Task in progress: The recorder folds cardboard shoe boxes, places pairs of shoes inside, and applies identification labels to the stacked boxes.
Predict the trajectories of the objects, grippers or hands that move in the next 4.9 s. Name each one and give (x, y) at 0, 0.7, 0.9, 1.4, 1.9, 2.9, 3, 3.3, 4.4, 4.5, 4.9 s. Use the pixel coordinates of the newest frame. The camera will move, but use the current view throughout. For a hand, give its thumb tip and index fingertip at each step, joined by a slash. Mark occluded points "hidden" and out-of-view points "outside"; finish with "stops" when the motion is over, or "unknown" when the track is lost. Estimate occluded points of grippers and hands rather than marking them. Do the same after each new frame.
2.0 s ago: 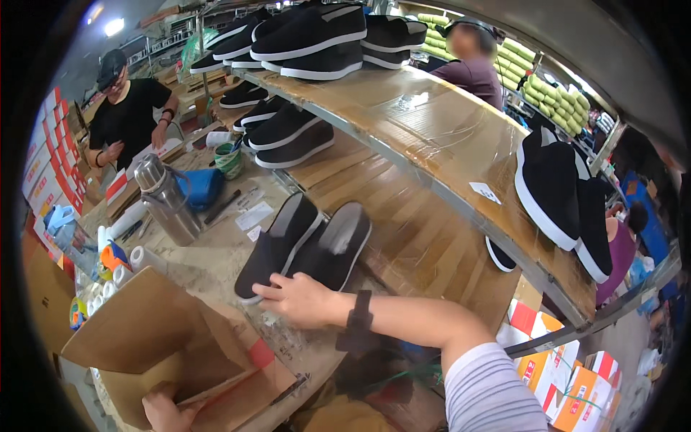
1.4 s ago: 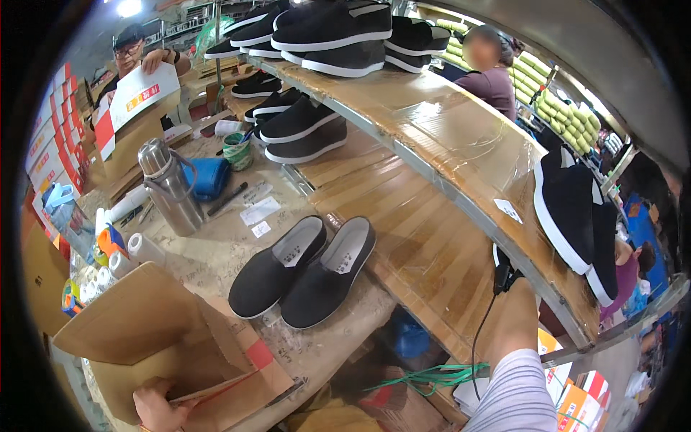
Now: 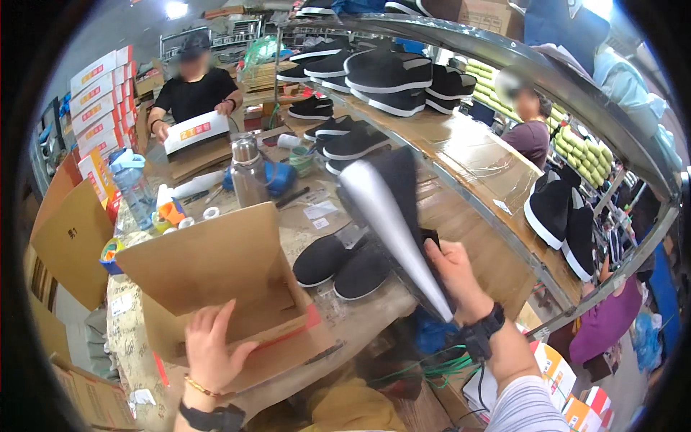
brown shoe box with red stripe: (227, 297) (222, 308) (206, 310) (225, 307) (233, 329) (266, 316) (244, 344) (178, 394) hidden hidden hidden
black slip-on shoe: (378, 232) (254, 326) (246, 330) (249, 337) hidden hidden hidden hidden hidden hidden hidden
black slip-on shoe: (405, 216) (320, 286) (282, 255) (227, 306) hidden hidden hidden hidden hidden hidden hidden
left hand: (254, 348)/(233, 309) (232, 356)/(226, 327) (239, 362)/(237, 339) (179, 336)/(144, 310) (198, 359)/(192, 342) (247, 399)/(181, 386) (242, 408)/(172, 396) outside/(169, 420) unknown
right hand: (424, 247)/(413, 253) (323, 293)/(295, 284) (279, 277)/(266, 264) (311, 240)/(310, 234) (305, 316)/(263, 271) (336, 304)/(315, 287) (333, 308)/(311, 293) (301, 381)/(259, 363) outside/(124, 375) (169, 430)/(131, 378) outside/(163, 413)

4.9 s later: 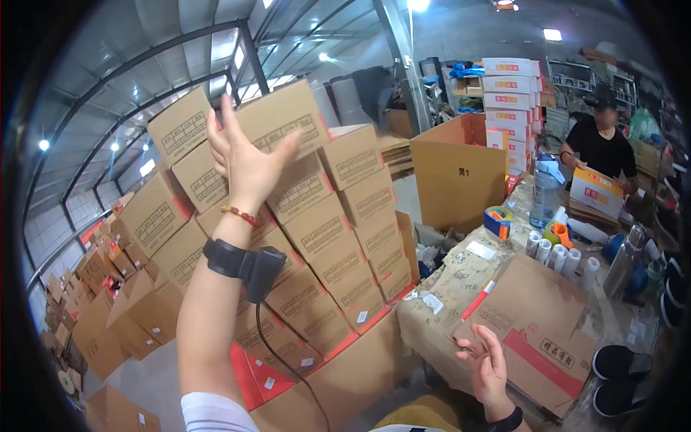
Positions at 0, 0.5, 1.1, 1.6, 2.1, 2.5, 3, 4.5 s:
brown shoe box with red stripe: (534, 329) (534, 329) (542, 335) (534, 328) (548, 305) (548, 313) (547, 334) (562, 317)
pair of black slip-on shoes: (622, 380) (622, 380) (622, 380) (622, 380) (622, 380) (622, 380) (622, 380) (623, 409)
left hand: (286, 129)/(233, 100) (287, 162)/(276, 106) (472, 354)/(471, 322) (454, 335)/(454, 306) (494, 276)/(499, 262) (512, 321)/(514, 270) (512, 319)/(522, 287) (545, 386)/(560, 370)
right hand: (483, 359)/(479, 327) (488, 378)/(491, 353) (545, 414)/(572, 395) (547, 406)/(571, 386) (602, 330)/(606, 306) (569, 325)/(572, 316) (581, 344)/(595, 317) (624, 399)/(626, 378)

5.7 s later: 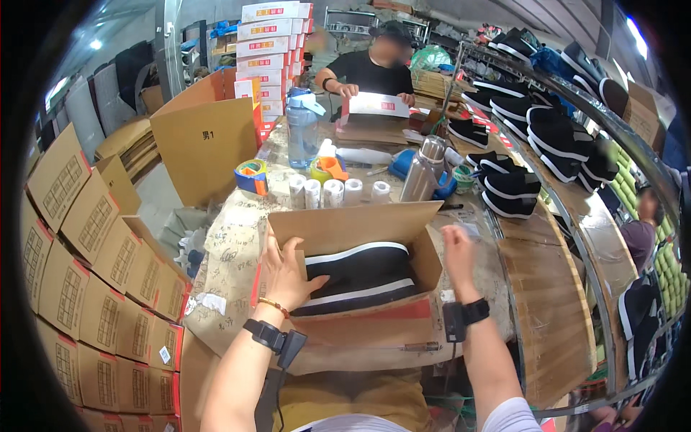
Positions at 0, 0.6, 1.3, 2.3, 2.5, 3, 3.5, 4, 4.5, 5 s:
brown shoe box with red stripe: (354, 259) (346, 280) (354, 297) hidden hidden hidden hidden hidden hidden hidden
flat brown shoe box blank: hidden hidden (336, 291) (336, 291) (336, 291) (336, 291) (347, 284) (362, 284) stops
left hand: (311, 281)/(295, 242) (310, 314)/(318, 259) (313, 339)/(328, 303) unknown
right hand: (429, 239)/(428, 234) (401, 301)/(379, 253) (414, 288)/(404, 281) (261, 394)/(256, 312) (271, 389)/(262, 331) (343, 353)/(341, 337) (395, 349)/(416, 317) (394, 340)/(412, 314) (403, 331)/(422, 307) (437, 307)/(433, 302)

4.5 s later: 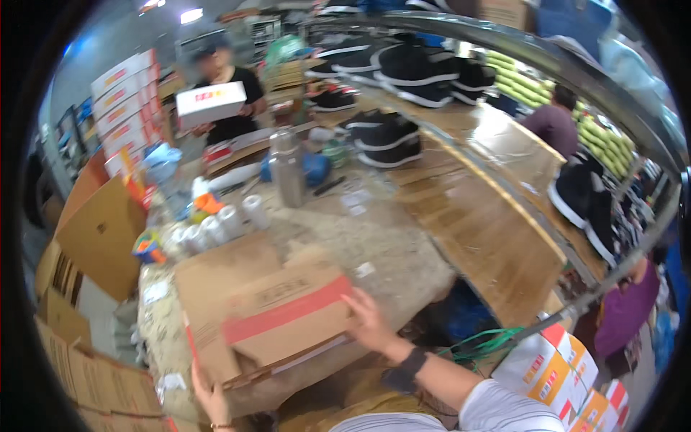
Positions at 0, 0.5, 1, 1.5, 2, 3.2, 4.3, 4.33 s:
flat brown shoe box blank: (270, 308) (272, 304) (297, 313) (274, 317) (255, 368) stops
white and orange shoe box: (191, 340) (197, 340) (218, 347) (90, 274) (207, 278) (257, 326) (278, 309) (281, 309)
left hand: (217, 383)/(195, 361) (206, 370)/(194, 359) (213, 366)/(220, 368) unknown
right hand: (338, 323)/(344, 293) (363, 283)/(359, 279) (411, 299)/(407, 299) (403, 294)/(399, 290) (369, 289)/(370, 277) (372, 277)/(368, 242) (321, 270)/(314, 238) (318, 270)/(314, 238)

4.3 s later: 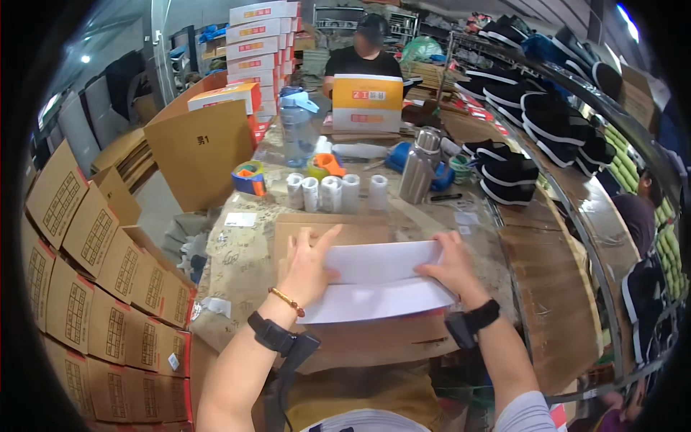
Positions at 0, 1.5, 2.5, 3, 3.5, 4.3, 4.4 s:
white and orange shoe box: (376, 289) (347, 261) (332, 268) (349, 252) (349, 275) (357, 309) (346, 320)
black shoe with white sole edge: (639, 292) (500, 285) (345, 293) (345, 293) hidden hidden hidden
black shoe with white sole edge: (645, 335) (551, 277) (380, 221) (350, 262) hidden hidden hidden
left hand: (335, 274)/(333, 234) (333, 306)/(344, 292) (268, 259)/(274, 246) (305, 267)/(286, 236) (306, 304)/(319, 262) (306, 335)/(271, 291) (301, 350)/(262, 302)
right hand: (423, 269)/(432, 241) (550, 266)/(543, 273) (413, 245)/(424, 251) (433, 244)/(440, 229) (397, 300)/(371, 257) (443, 278)/(419, 272) (440, 284)/(414, 277)

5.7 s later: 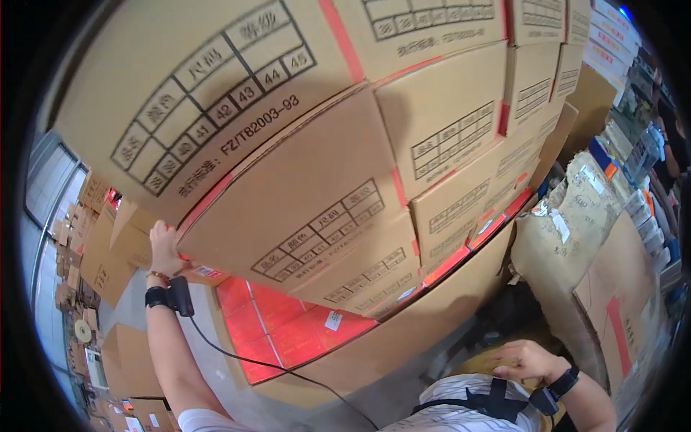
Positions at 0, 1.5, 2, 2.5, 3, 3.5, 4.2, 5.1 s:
roll of white labels: (642, 215) (642, 215) (642, 215) (642, 215) (642, 215) (644, 205) (581, 278) (544, 305)
left hand: (189, 256)/(179, 224) (352, 297)/(298, 263) (577, 293)/(577, 272) (584, 288)/(588, 268) (575, 282)/(578, 272) (570, 282)/(572, 273) (596, 293)/(591, 268) (554, 304)/(553, 291)
right hand: (497, 373)/(491, 360) (551, 325)/(548, 315) unknown

